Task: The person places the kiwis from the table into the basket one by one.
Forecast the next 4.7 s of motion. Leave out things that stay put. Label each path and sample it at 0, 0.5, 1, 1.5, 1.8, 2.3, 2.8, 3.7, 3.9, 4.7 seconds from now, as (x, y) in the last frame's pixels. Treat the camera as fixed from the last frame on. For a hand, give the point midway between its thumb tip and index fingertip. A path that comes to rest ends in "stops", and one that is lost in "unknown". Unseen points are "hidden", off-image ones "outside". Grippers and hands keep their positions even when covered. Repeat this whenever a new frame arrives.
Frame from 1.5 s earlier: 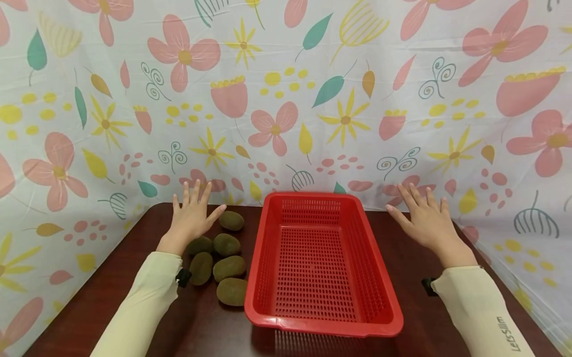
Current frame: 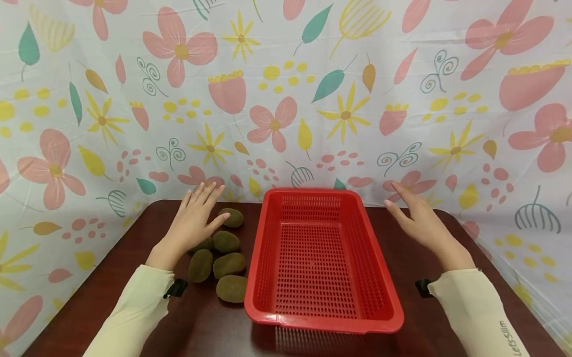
brown kiwi: (232, 289) (232, 289) (232, 289) (232, 289) (232, 289) (233, 293) (234, 296) (217, 277) (219, 263) (283, 217)
left hand: (235, 202) (241, 222) (243, 246) (247, 269) (250, 277) (248, 287) (246, 297) (228, 277) (228, 262) (295, 217)
right hand: (397, 193) (391, 202) (385, 216) (382, 226) stops

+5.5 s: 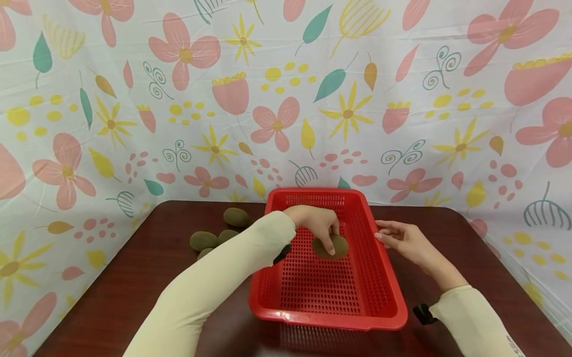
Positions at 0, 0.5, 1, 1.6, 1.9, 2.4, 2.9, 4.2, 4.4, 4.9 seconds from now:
brown kiwi: (330, 247) (336, 267) (341, 285) (344, 293) stops
left hand: (342, 250) (346, 262) (353, 282) (358, 292) (361, 286) (353, 278) (344, 254) (254, 217) (248, 222) (246, 235)

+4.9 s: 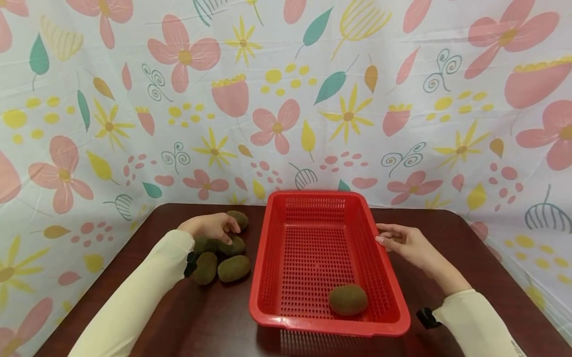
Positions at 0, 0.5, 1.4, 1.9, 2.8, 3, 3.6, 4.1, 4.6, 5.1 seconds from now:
brown kiwi: (231, 245) (233, 245) (231, 243) (232, 239) (249, 212) (258, 209) (287, 203) (300, 206) (302, 218) (301, 231)
left hand: (245, 238) (246, 242) (247, 241) (247, 234) (263, 213) (273, 209) (300, 205) (312, 207) (317, 211) (315, 223)

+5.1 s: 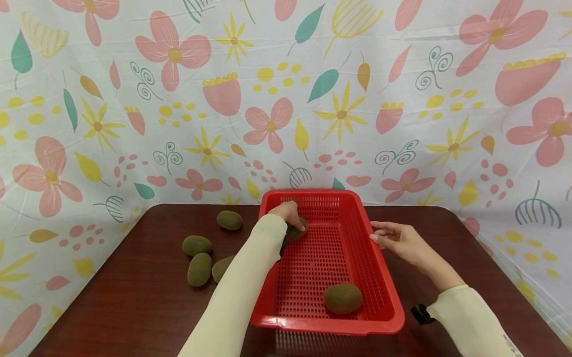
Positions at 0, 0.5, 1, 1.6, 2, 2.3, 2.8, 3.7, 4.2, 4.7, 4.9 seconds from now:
left hand: (310, 222) (310, 221) (306, 214) (295, 197) (270, 192) (251, 198) (240, 214) (242, 219) (242, 225) (239, 224) (238, 218)

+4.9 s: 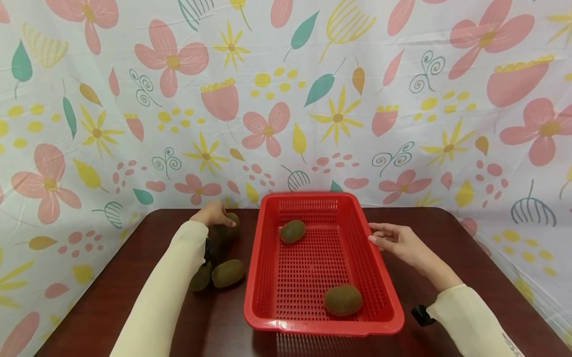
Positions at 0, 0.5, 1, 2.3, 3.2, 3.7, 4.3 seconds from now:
brown kiwi: (227, 223) (229, 216) (235, 204) (303, 198) (324, 231) (325, 236) (326, 236)
left hand: (237, 222) (239, 214) (246, 200) (311, 196) (337, 223) (338, 229) (329, 225)

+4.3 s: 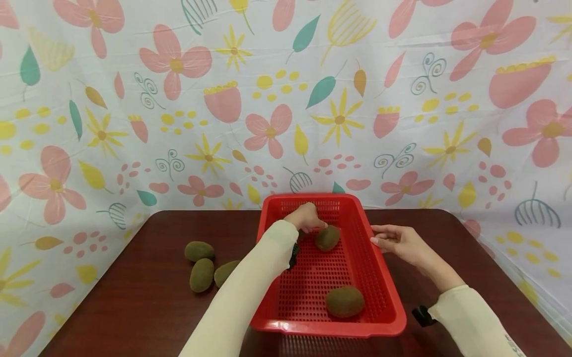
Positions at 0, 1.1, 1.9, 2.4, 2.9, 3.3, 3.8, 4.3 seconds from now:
brown kiwi: (199, 252) (199, 252) (199, 252) (199, 252) (200, 253) (202, 251) (204, 245) (212, 230)
left hand: (331, 227) (279, 193) (214, 222) (203, 242) (202, 241) (208, 241) (212, 236) (219, 223)

